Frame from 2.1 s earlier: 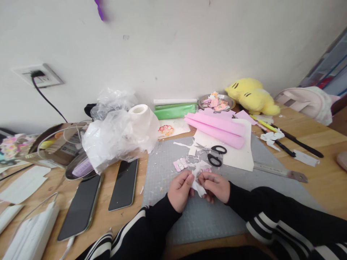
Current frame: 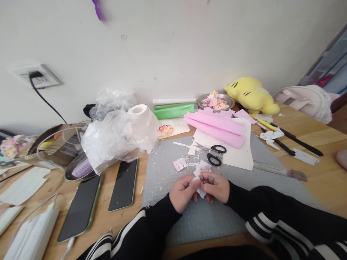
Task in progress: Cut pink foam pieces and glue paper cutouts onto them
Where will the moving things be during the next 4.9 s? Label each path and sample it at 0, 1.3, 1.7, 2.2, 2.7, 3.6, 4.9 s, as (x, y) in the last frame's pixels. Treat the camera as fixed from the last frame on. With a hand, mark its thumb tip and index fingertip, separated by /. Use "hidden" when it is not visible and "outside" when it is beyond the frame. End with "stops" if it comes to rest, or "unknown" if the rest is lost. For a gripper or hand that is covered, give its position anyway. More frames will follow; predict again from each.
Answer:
left hand: (202, 181)/(202, 192) (201, 179)/(202, 192) (201, 184)/(206, 199) (201, 183)/(203, 198) (200, 186)/(204, 203) (198, 181)/(200, 196) (198, 181)/(200, 193)

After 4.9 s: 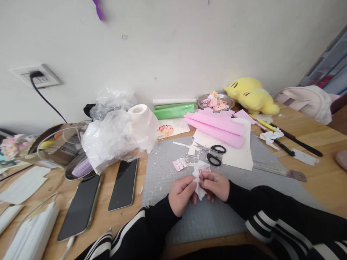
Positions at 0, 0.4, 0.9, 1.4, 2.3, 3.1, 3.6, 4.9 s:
white adhesive backing paper: (198, 183) (202, 182) (199, 180) (199, 181) (200, 181) (199, 181) (189, 180) (196, 182)
left hand: (198, 181)/(200, 193) (202, 182)/(202, 194) (197, 179)/(198, 190) (198, 180)/(198, 192) (199, 180)/(199, 192) (199, 181)/(201, 192) (185, 173)/(186, 186) (193, 177)/(191, 183)
right hand: (199, 184)/(201, 185) (201, 184)/(199, 185) (200, 183)/(201, 184) (199, 185)/(200, 186) (199, 183)/(199, 185) (199, 182)/(199, 184) (196, 183)/(202, 184) (198, 175)/(202, 187)

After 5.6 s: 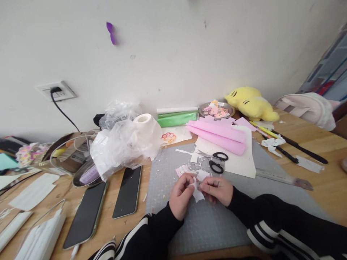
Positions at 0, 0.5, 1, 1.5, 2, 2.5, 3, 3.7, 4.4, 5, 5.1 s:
white adhesive backing paper: (198, 189) (199, 188) (199, 189) (195, 186) (195, 189) (195, 190) (197, 192) (198, 189) (186, 180) (194, 189) (195, 190)
left hand: (195, 185)/(193, 188) (195, 184)/(194, 185) (200, 183)/(197, 193) (193, 178)/(195, 189) (194, 179)/(194, 191) (196, 179)/(197, 191) (199, 181)/(203, 183) (197, 180)/(200, 187) (186, 172)/(189, 177) (193, 178)/(193, 188) (195, 180)/(195, 190)
right hand: (199, 185)/(202, 192) (198, 190)/(200, 192) (199, 189)/(200, 190) (200, 199)/(201, 198) (201, 197)/(203, 198) (198, 199)/(198, 201) (200, 193)/(200, 199) (204, 193)/(206, 200) (204, 199)/(206, 206) (199, 195)/(199, 196) (199, 196)/(201, 197)

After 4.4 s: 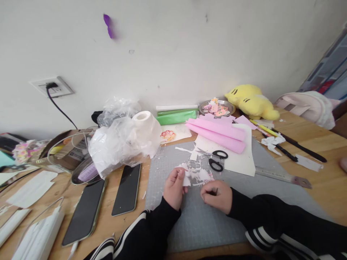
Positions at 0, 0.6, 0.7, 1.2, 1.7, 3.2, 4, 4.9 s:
white adhesive backing paper: (186, 178) (194, 187) (195, 188) (198, 192) (193, 188) (199, 193) (194, 189) (200, 193)
left hand: (186, 170)/(189, 175) (193, 176)/(193, 186) (195, 178)/(195, 188) (200, 182)/(196, 195) (193, 174)/(193, 188) (202, 183)/(200, 197) (193, 176)/(193, 191) (203, 186)/(201, 200)
right hand: (204, 197)/(206, 204) (199, 192)/(198, 194) (199, 194)/(200, 194) (200, 195)/(208, 198) (204, 198)/(203, 200) (201, 194)/(202, 195) (203, 198)/(203, 199) (203, 197)/(201, 197)

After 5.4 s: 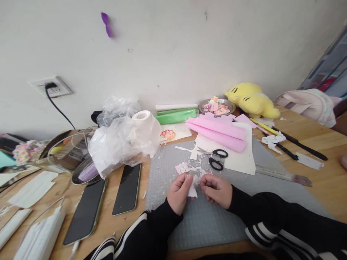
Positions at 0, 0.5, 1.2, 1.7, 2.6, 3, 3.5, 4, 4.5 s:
white adhesive backing paper: (192, 188) (199, 183) (198, 184) (198, 186) (199, 187) (198, 185) (199, 186) (199, 185) (197, 184)
left hand: (191, 175)/(191, 188) (197, 179)/(193, 181) (202, 185)/(199, 176) (202, 187)/(204, 178) (203, 189)/(204, 178) (201, 189)/(201, 175) (203, 191)/(203, 175) (202, 189)/(201, 174) (199, 188)/(200, 173)
right hand: (203, 190)/(204, 190) (203, 189)/(202, 188) (201, 186)/(203, 188) (200, 183)/(203, 186) (201, 183)/(203, 185) (203, 183)/(202, 184) (201, 187)/(202, 188) (202, 183)/(204, 184) (208, 168)/(211, 172)

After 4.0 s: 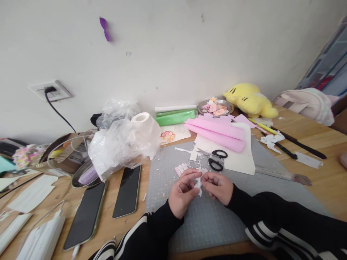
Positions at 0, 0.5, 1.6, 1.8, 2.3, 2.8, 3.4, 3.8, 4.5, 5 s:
white adhesive backing paper: (198, 186) (196, 185) (214, 241) stops
pink and white printed paper cutout: (182, 169) (182, 169) (182, 169) (182, 169) (182, 169) (184, 168) (194, 189) (195, 192) (195, 181) (197, 185)
small pink foam piece: hidden (208, 180) hidden hidden (200, 190) stops
left hand: (202, 190)/(201, 175) (199, 189)/(200, 174) (206, 193)/(204, 188) (205, 191)/(204, 189) (187, 175)/(187, 178) (186, 179)/(189, 181) (195, 180)/(187, 181) (193, 180)/(186, 181) (188, 176)/(189, 171) (193, 179)/(193, 178)
right hand: (202, 184)/(203, 185) (207, 169)/(210, 173) (198, 190)/(207, 188) (199, 183)/(205, 189) (204, 169)/(200, 184) (201, 172)/(200, 186) (198, 177)/(198, 183) (195, 197)/(193, 191) (199, 185)/(194, 179) (200, 186)/(197, 185)

